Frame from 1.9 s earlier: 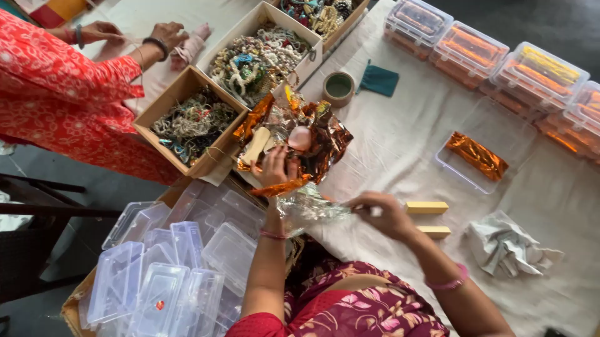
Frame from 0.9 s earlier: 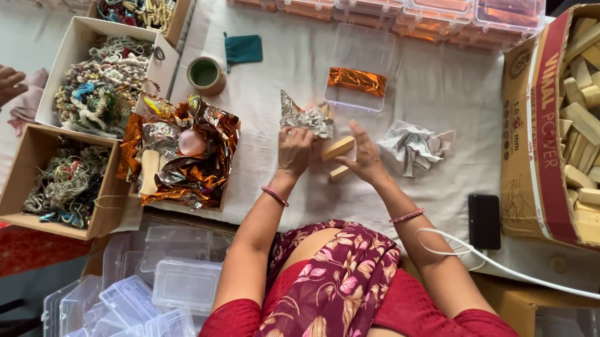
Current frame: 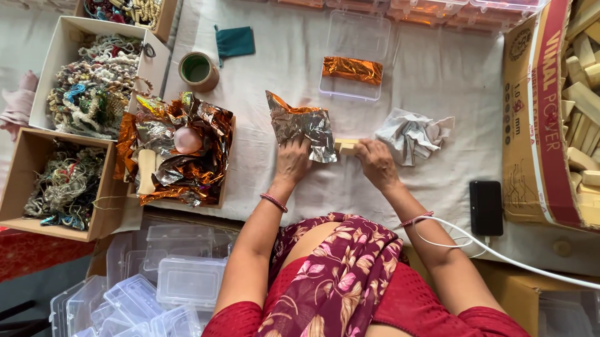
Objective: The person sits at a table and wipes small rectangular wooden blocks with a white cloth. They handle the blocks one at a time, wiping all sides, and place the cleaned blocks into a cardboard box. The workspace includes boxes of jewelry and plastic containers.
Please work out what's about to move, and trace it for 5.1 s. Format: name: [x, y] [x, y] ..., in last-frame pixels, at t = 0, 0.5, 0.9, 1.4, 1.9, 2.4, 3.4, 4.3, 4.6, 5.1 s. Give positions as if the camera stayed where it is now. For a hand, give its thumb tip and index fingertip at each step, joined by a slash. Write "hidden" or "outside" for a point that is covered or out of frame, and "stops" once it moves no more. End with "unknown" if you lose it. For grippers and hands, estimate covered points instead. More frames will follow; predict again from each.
orange and silver foil sheet: [302, 126] [305, 127] [304, 129] [304, 129] [306, 127] [320, 132] [327, 130] [330, 131] [324, 127] [326, 122]
pale wooden block: [350, 143] [353, 144] [353, 144] [349, 143] [342, 148] [325, 139] hidden hidden hidden hidden
pale wooden block: [351, 150] [353, 158] [351, 166] [348, 152] [341, 157] [323, 146] hidden hidden hidden hidden
left hand: [307, 153]/[307, 141] [324, 159]/[314, 135] [322, 158]/[313, 135] [322, 159]/[312, 136] [326, 159]/[318, 136] [328, 169]/[321, 165] [319, 152]/[324, 143] [323, 143]/[325, 139] [321, 138]/[322, 135] [324, 133]/[321, 135]
right hand: [356, 157]/[356, 145] [356, 168]/[360, 155] [351, 179]/[356, 166] [348, 160]/[354, 145] [348, 166]/[348, 145] [329, 153]/[327, 133] [342, 151]/[344, 143] [352, 129]/[356, 126] [339, 143]/[336, 137] [344, 126]/[351, 109]

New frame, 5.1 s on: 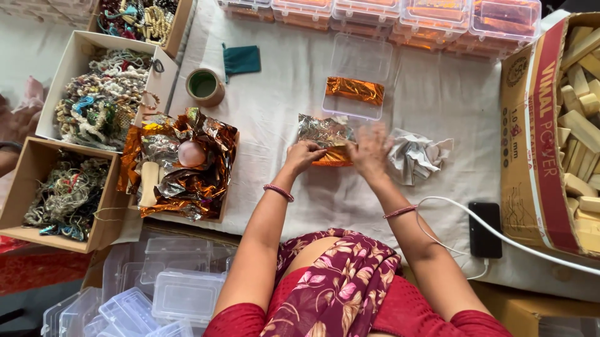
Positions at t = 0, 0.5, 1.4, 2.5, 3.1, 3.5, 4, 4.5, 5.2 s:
left hand: [325, 151]/[322, 153] [325, 151]/[322, 150] [319, 163]/[321, 159] [317, 159]/[325, 150] [322, 171]/[325, 155] stops
right hand: [345, 146]/[353, 129] [335, 165]/[330, 152] [334, 165]/[330, 152] [335, 133]/[334, 118] [333, 135]/[330, 124] [331, 151]/[331, 145] [339, 173]/[335, 159] stops

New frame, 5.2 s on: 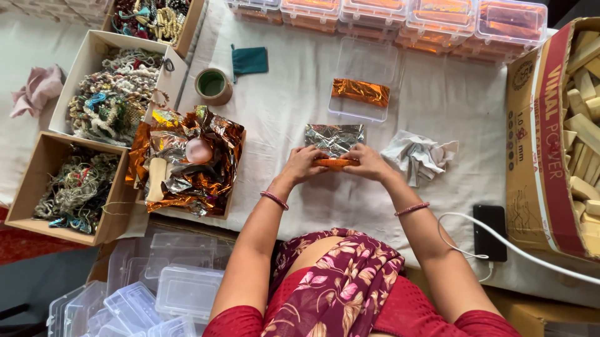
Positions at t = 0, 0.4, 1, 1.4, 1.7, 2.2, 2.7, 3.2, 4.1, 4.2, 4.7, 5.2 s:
orange and silver foil sheet: [336, 146] [333, 143] [332, 143] [334, 151] [333, 150] [336, 154] [333, 156] [332, 156] [348, 146] [354, 121] [351, 100] [352, 93]
left hand: [326, 170]/[326, 156] [326, 162]/[323, 154] [324, 165]/[327, 144] [327, 171]/[325, 151] [330, 171]/[328, 154] [336, 171]/[331, 148] [328, 162]/[329, 153] [329, 161]/[329, 151] [340, 153]/[334, 149] [343, 145]/[335, 131] [336, 149]/[334, 136] [349, 113]/[348, 88]
right hand: [344, 171]/[340, 158] [344, 168]/[336, 153] [339, 162]/[334, 146] [342, 174]/[335, 153] [341, 173]/[333, 153] [340, 144]/[339, 138] [341, 155]/[342, 153] [343, 163]/[338, 154] [351, 151]/[345, 143] [360, 127]/[357, 123] [363, 100]/[356, 93] [360, 89]/[364, 75]

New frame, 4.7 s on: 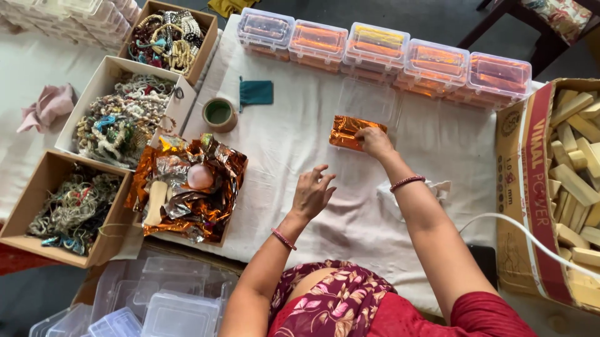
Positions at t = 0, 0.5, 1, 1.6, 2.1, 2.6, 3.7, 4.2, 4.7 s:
clear plastic box with hinged lid: [359, 131] [359, 131] [359, 128] [326, 113] [308, 21] [328, 30] stops
left hand: [335, 190]/[333, 177] [348, 154]/[349, 130] [345, 151]/[346, 140] [309, 173]/[302, 153] [306, 168]/[299, 149] [308, 170]/[300, 151] outside unknown
right hand: [363, 142]/[356, 134] [360, 131]/[364, 119] [391, 113]/[378, 123] [329, 130]/[322, 125] [307, 37]/[302, 34] [303, 71]/[303, 41] [520, 239]/[531, 225] [585, 252]/[594, 235] outside

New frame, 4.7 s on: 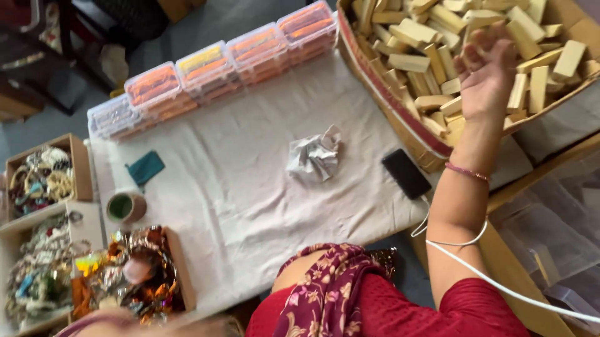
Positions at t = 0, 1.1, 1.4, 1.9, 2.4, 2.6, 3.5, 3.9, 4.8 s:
white cloth: [315, 155] [315, 155] [315, 155] [315, 155] [315, 155] [320, 155] [291, 168] [271, 186] [265, 176]
pale wooden block: hidden hidden [436, 35] [269, 191] [258, 203] [250, 210] [290, 193] [274, 205] [266, 197]
pale wooden block: hidden hidden [478, 20] [269, 160] [264, 193] stops
right hand: [497, 53]/[492, 33] [423, 56]/[444, 44] [442, 31]/[444, 17] [270, 168]/[261, 157] [292, 178]/[292, 157] [313, 157]/[314, 132] [292, 166]/[291, 166] [264, 193]/[259, 183] [263, 183]/[265, 165]

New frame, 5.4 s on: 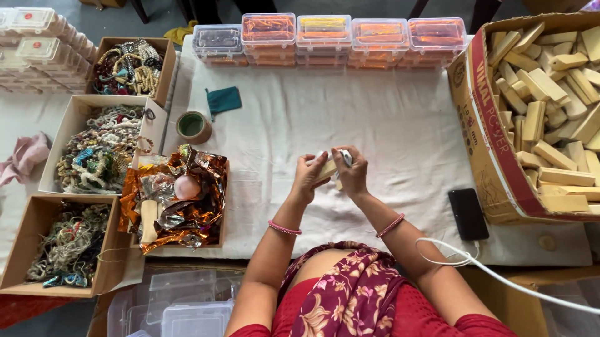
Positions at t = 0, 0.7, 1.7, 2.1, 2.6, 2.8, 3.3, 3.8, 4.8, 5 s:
white cloth: [344, 158] [317, 154] [312, 165] [321, 168] [321, 173] [321, 171] [309, 178] [326, 167] [322, 174] [333, 162]
pale wooden block: [326, 168] [302, 148] [310, 178] [314, 189] [314, 187] [315, 187] [322, 178] [314, 189] [316, 183] [316, 182]
left hand: [325, 156]/[315, 156] [292, 149]/[304, 144] [306, 162]/[318, 160] [309, 174]/[316, 174] [297, 170]/[313, 178] [302, 170]/[315, 177] stops
right hand: [334, 150]/[334, 152] [305, 170]/[308, 150] [306, 177]/[302, 161] [320, 180]/[313, 169] [320, 191]/[312, 179] [325, 183]/[317, 173] [317, 197]/[315, 196] [321, 180]/[317, 178] [322, 189]/[314, 185] [322, 181]/[317, 173]

